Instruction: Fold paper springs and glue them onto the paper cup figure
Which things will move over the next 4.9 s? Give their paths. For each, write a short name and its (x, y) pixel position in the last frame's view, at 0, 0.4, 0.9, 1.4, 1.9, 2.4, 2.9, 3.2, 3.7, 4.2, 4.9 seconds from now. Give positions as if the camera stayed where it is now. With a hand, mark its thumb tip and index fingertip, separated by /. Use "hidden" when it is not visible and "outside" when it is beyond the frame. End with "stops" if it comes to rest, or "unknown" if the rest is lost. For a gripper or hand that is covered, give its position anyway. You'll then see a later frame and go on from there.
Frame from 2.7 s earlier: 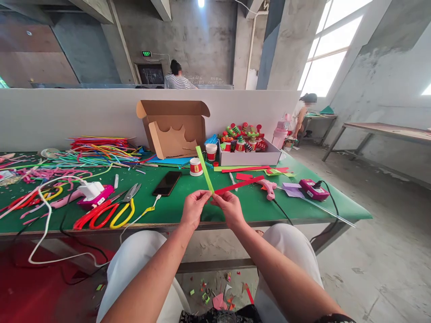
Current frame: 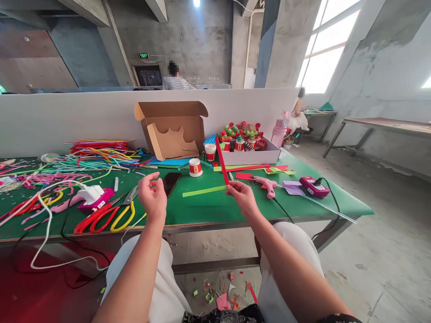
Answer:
joined red and green paper strips: (227, 186) (216, 191) (210, 196) (216, 199) (217, 196) (215, 192) (214, 195) (214, 196) (215, 196) (209, 192) (213, 196)
left hand: (169, 177)/(167, 174) (215, 197)/(214, 195) (211, 195)/(210, 197) (213, 200)/(218, 197) (213, 200)/(218, 196) (212, 200)/(218, 198) (215, 197)/(211, 194) (215, 197)/(213, 197) (216, 200)/(213, 197) (211, 193)/(208, 193) (214, 193)/(211, 196)
right hand: (224, 185)/(226, 184) (217, 190)/(216, 187) (212, 195)/(215, 195) (215, 192)/(217, 195) (221, 190)/(218, 194) (214, 193)/(212, 191) (213, 195)/(212, 195) (212, 196)/(216, 198) (214, 195)/(218, 197) (211, 194)/(209, 197) (212, 195)/(211, 199)

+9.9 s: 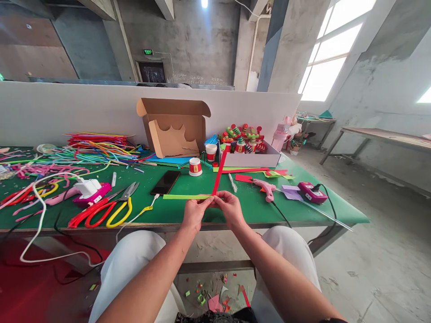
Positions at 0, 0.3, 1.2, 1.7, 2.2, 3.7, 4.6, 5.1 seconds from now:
joined red and green paper strips: (213, 196) (212, 197) (213, 239) (219, 246) (216, 256) (215, 198) stops
left hand: (216, 196)/(214, 195) (214, 195)/(213, 197) (216, 238)/(214, 237) (221, 246)/(219, 246) (218, 253)/(216, 252) (215, 197)/(214, 199) (216, 199)/(212, 199) (213, 198)/(209, 197)
right hand: (212, 195)/(215, 196) (212, 196)/(214, 197) (214, 245)/(215, 243) (219, 254)/(221, 253) (221, 271)/(219, 258) (215, 198)/(215, 200) stops

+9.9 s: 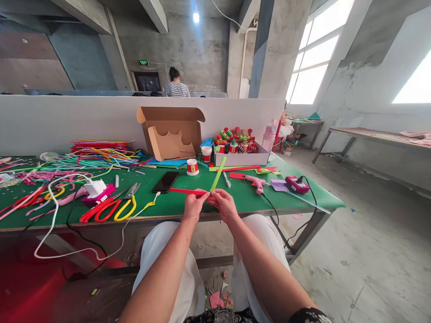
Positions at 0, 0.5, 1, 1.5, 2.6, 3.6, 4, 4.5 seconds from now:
joined red and green paper strips: (211, 193) (210, 193) (210, 193) (210, 193) (216, 192) (217, 191) (222, 189) (214, 191)
left hand: (211, 191)/(208, 194) (210, 191)/(208, 194) (212, 191)/(211, 194) (209, 190)/(207, 190) (186, 181)/(184, 182) (191, 183)/(191, 185) (178, 180)/(179, 182) (215, 192)/(213, 192)
right hand: (211, 191)/(213, 193) (209, 193)/(211, 194) (209, 193)/(212, 194) (209, 193)/(213, 194) (213, 191)/(218, 192) (215, 190)/(219, 191) (219, 188)/(223, 189) (214, 191)/(217, 192)

